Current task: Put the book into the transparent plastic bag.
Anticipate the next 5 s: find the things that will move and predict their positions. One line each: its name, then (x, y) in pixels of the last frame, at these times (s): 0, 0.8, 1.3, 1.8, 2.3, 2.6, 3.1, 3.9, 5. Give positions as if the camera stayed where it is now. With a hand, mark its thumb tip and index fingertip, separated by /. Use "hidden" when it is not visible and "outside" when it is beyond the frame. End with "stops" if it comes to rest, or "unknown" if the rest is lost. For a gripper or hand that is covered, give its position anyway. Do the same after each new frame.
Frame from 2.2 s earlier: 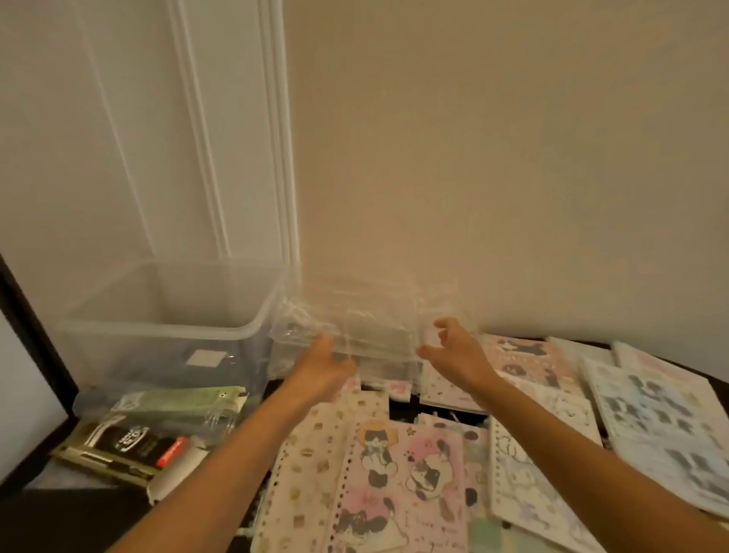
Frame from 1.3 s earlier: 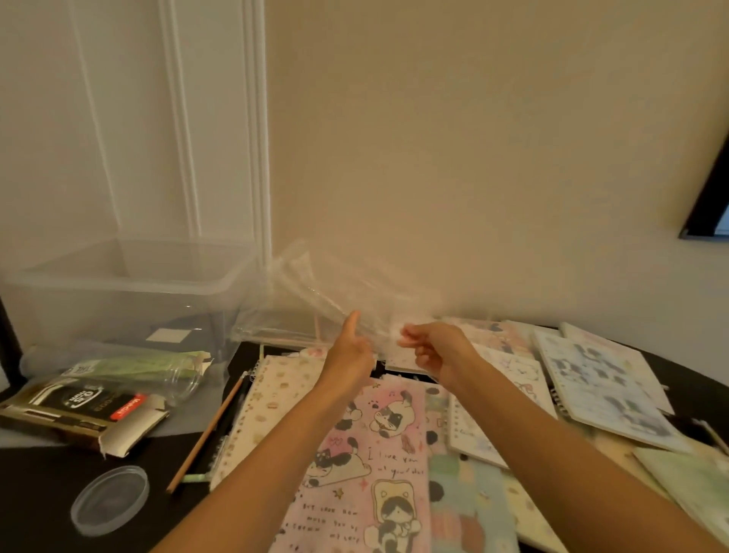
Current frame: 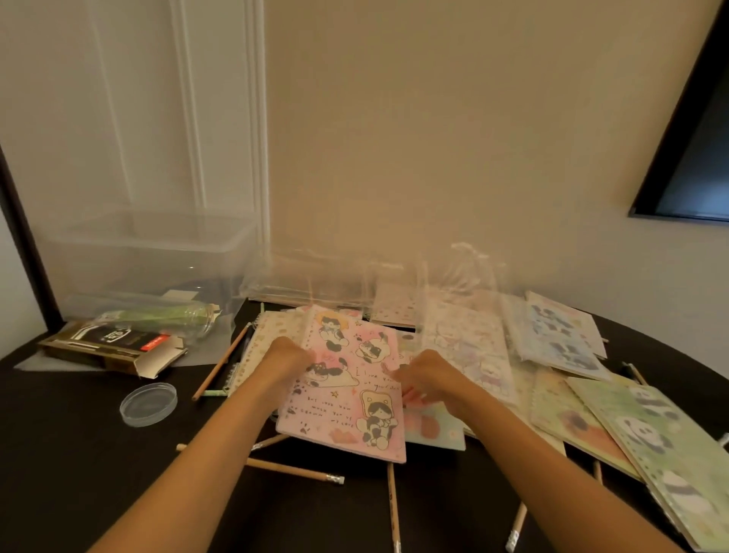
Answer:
transparent plastic bag: (469, 325) (469, 325) (469, 325) (446, 310) (418, 307) (392, 334) (404, 326) (393, 336) (312, 347)
pink cat notebook: (345, 382) (374, 330) (495, 328) (470, 367) (461, 336) (419, 357) (409, 325) (367, 314) (325, 338)
left hand: (316, 355)/(311, 358) (362, 264)/(370, 263) (434, 348)/(385, 329) (379, 322)/(391, 318) (391, 350)/(405, 343) (384, 376)/(370, 364) (384, 380)/(401, 337) (368, 349)/(366, 341) (440, 308)/(437, 317)
right hand: (387, 371)/(392, 379) (435, 303)/(430, 289) (550, 350)/(546, 346) (534, 381)/(527, 379) (509, 356)/(515, 345) (459, 387)/(454, 364) (437, 359)/(432, 336) (377, 360)/(379, 330) (511, 360)/(511, 357)

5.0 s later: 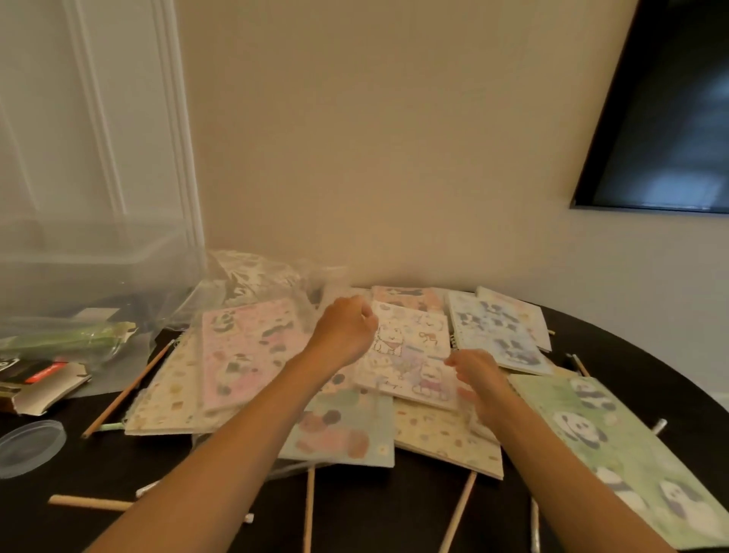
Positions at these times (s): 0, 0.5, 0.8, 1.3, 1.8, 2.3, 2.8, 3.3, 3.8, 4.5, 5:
transparent plastic bag: (253, 359) (253, 359) (253, 359) (253, 359) (253, 359) (245, 351) (271, 340) (273, 343) (277, 344) (282, 344) (277, 353)
white cartoon notebook: (408, 352) (413, 344) (425, 313) (380, 287) (334, 359) (356, 388) (370, 374) (360, 376) (337, 390) (278, 342) (260, 345)
left hand: (368, 312)/(368, 321) (391, 356)/(379, 350) (381, 317)/(375, 315) (358, 308)/(370, 323) (253, 322)/(271, 314) (257, 420)/(267, 361) (252, 357)/(259, 353) (251, 378)/(256, 370) (259, 369)/(264, 377) (306, 326)/(310, 324) (310, 332)/(321, 331)
right hand: (448, 362)/(449, 359) (429, 367)/(423, 361) (462, 318)/(447, 321) (410, 313)/(413, 304) (395, 336)/(384, 338) (409, 360)/(407, 357) (429, 360)/(447, 340) (410, 362)/(424, 345) (371, 403)/(369, 381) (315, 378)/(320, 345) (299, 378)/(288, 402)

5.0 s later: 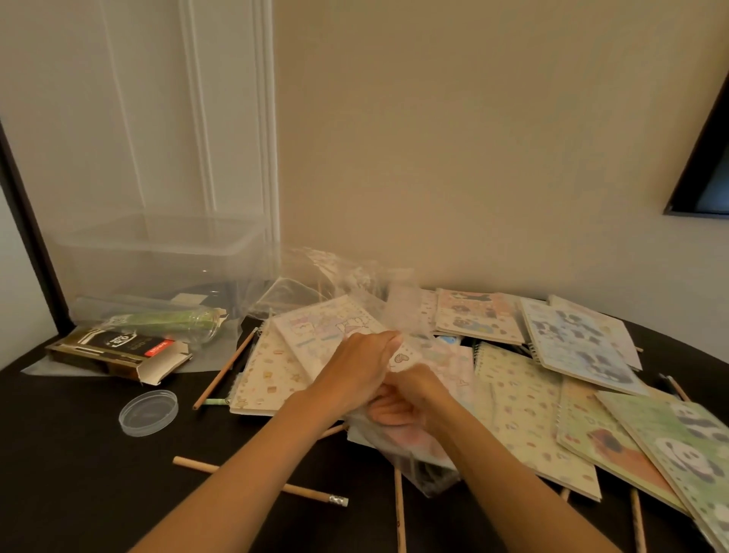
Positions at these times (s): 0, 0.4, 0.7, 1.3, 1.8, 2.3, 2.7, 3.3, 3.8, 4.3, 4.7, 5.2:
transparent plastic bag: (355, 348) (355, 355) (355, 356) (338, 351) (338, 351) (338, 351) (338, 351) (338, 351) (347, 350) (352, 350) (354, 349) (368, 356)
blue cat notebook: (576, 344) (576, 344) (576, 344) (576, 344) (580, 343) (567, 300) (492, 305) (465, 374) (505, 440) (463, 395) (416, 383) (373, 356)
left hand: (399, 330)/(405, 330) (395, 345)/(389, 367) (410, 364)/(391, 387) (532, 341)/(536, 349) (552, 348)/(544, 349) (530, 301)/(541, 301) (443, 310)/(449, 310) (383, 319)/(380, 338) (381, 389)/(376, 362) (349, 377)/(344, 372) (365, 383)/(356, 371) (396, 333)/(395, 345)
right hand: (379, 374)/(370, 396) (386, 403)/(369, 393) (430, 405)/(414, 391) (601, 357)/(600, 346) (630, 370)/(634, 354) (587, 316)/(580, 321) (509, 328)/(517, 300) (532, 357)/(522, 346) (560, 395)/(564, 393) (548, 388)/(544, 369) (468, 386)/(487, 375) (430, 402)/(425, 368)

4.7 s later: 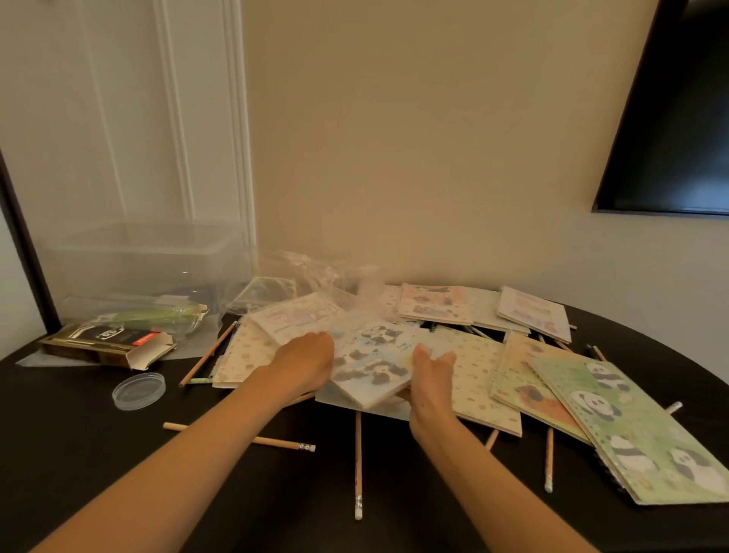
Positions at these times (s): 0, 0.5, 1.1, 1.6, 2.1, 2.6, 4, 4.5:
transparent plastic bag: (325, 334) (338, 340) (329, 337) (329, 341) (299, 340) stops
blue cat notebook: (378, 359) (340, 337) (316, 325) (312, 322) (301, 322) stops
green panda notebook: (630, 425) (630, 425) (630, 425) (630, 425) (630, 425) (627, 431) (423, 353) (412, 348)
left hand: (330, 354)/(323, 347) (356, 311)/(357, 324) (362, 308)/(371, 306) (370, 322)/(372, 344) (489, 323)/(496, 330) (568, 388)/(555, 376) (372, 290)/(369, 311) (333, 279)/(336, 289)
right hand: (416, 351)/(434, 345) (385, 368)/(382, 341) (357, 354)/(347, 356) (359, 345)/(360, 370) (541, 351)/(532, 354) (653, 421)/(665, 435) (490, 323)/(481, 323) (459, 322)/(449, 317)

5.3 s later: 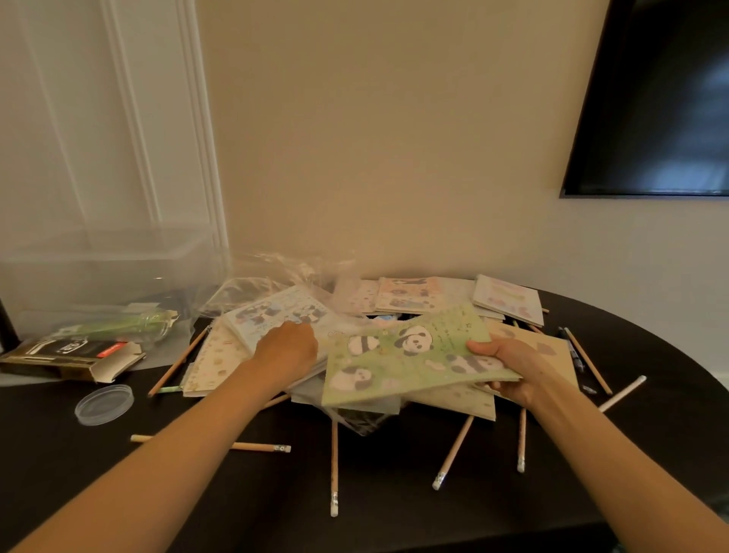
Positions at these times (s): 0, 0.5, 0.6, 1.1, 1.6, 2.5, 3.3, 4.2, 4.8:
green panda notebook: (416, 357) (394, 347) (391, 348) (339, 354) (307, 341) (287, 318) (290, 323) stops
left hand: (308, 333)/(303, 337) (287, 343)/(282, 346) (293, 347)/(286, 345) (297, 354)/(285, 360) (331, 306)/(334, 326) (322, 294)/(314, 311) (295, 375)/(319, 342) (247, 343)/(256, 359) (242, 345)/(242, 343)
right hand: (462, 347)/(452, 344) (448, 350)/(446, 334) (445, 354)/(442, 337) (343, 385)/(339, 365) (341, 365)/(343, 328) (296, 329)/(279, 327) (398, 328)/(346, 298) (359, 320)/(351, 337) (363, 328)/(358, 333)

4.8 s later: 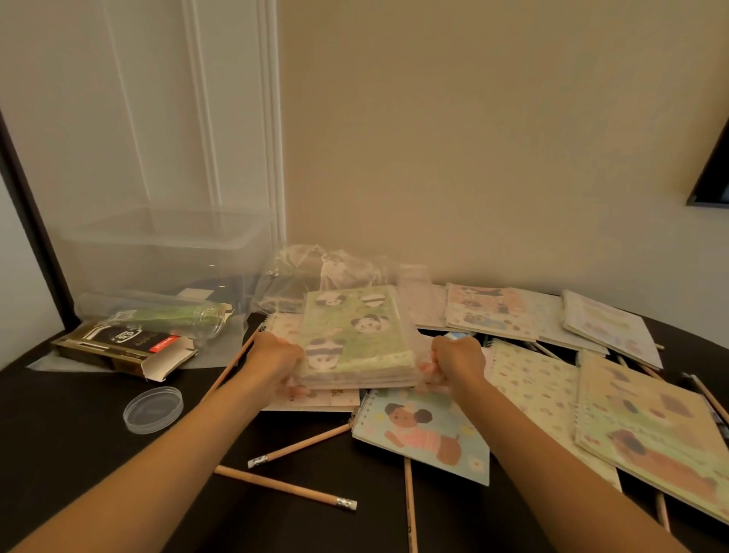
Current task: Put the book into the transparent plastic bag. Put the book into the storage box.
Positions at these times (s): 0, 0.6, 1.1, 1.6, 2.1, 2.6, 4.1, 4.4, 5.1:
transparent plastic bag: (358, 336) (367, 325) (380, 271) (340, 207) (269, 124) (203, 191) (194, 267) stops
green panda notebook: (353, 332) (360, 319) (376, 265) (336, 199) (259, 108) (193, 172) (192, 267) stops
left hand: (300, 356)/(299, 352) (330, 319)/(337, 325) (337, 266)/(349, 274) (305, 209)/(323, 214) (244, 120)/(199, 119) (177, 174)/(208, 173) (180, 286)/(205, 281) (235, 208)/(236, 213) (331, 315)/(351, 281)
right hand: (438, 350)/(434, 357) (447, 360)/(455, 345) (455, 315)/(450, 299) (412, 202)/(392, 201) (312, 122)/(315, 120) (242, 185)/(243, 200) (242, 230)/(248, 241) (275, 190)/(269, 185) (386, 297)/(389, 298)

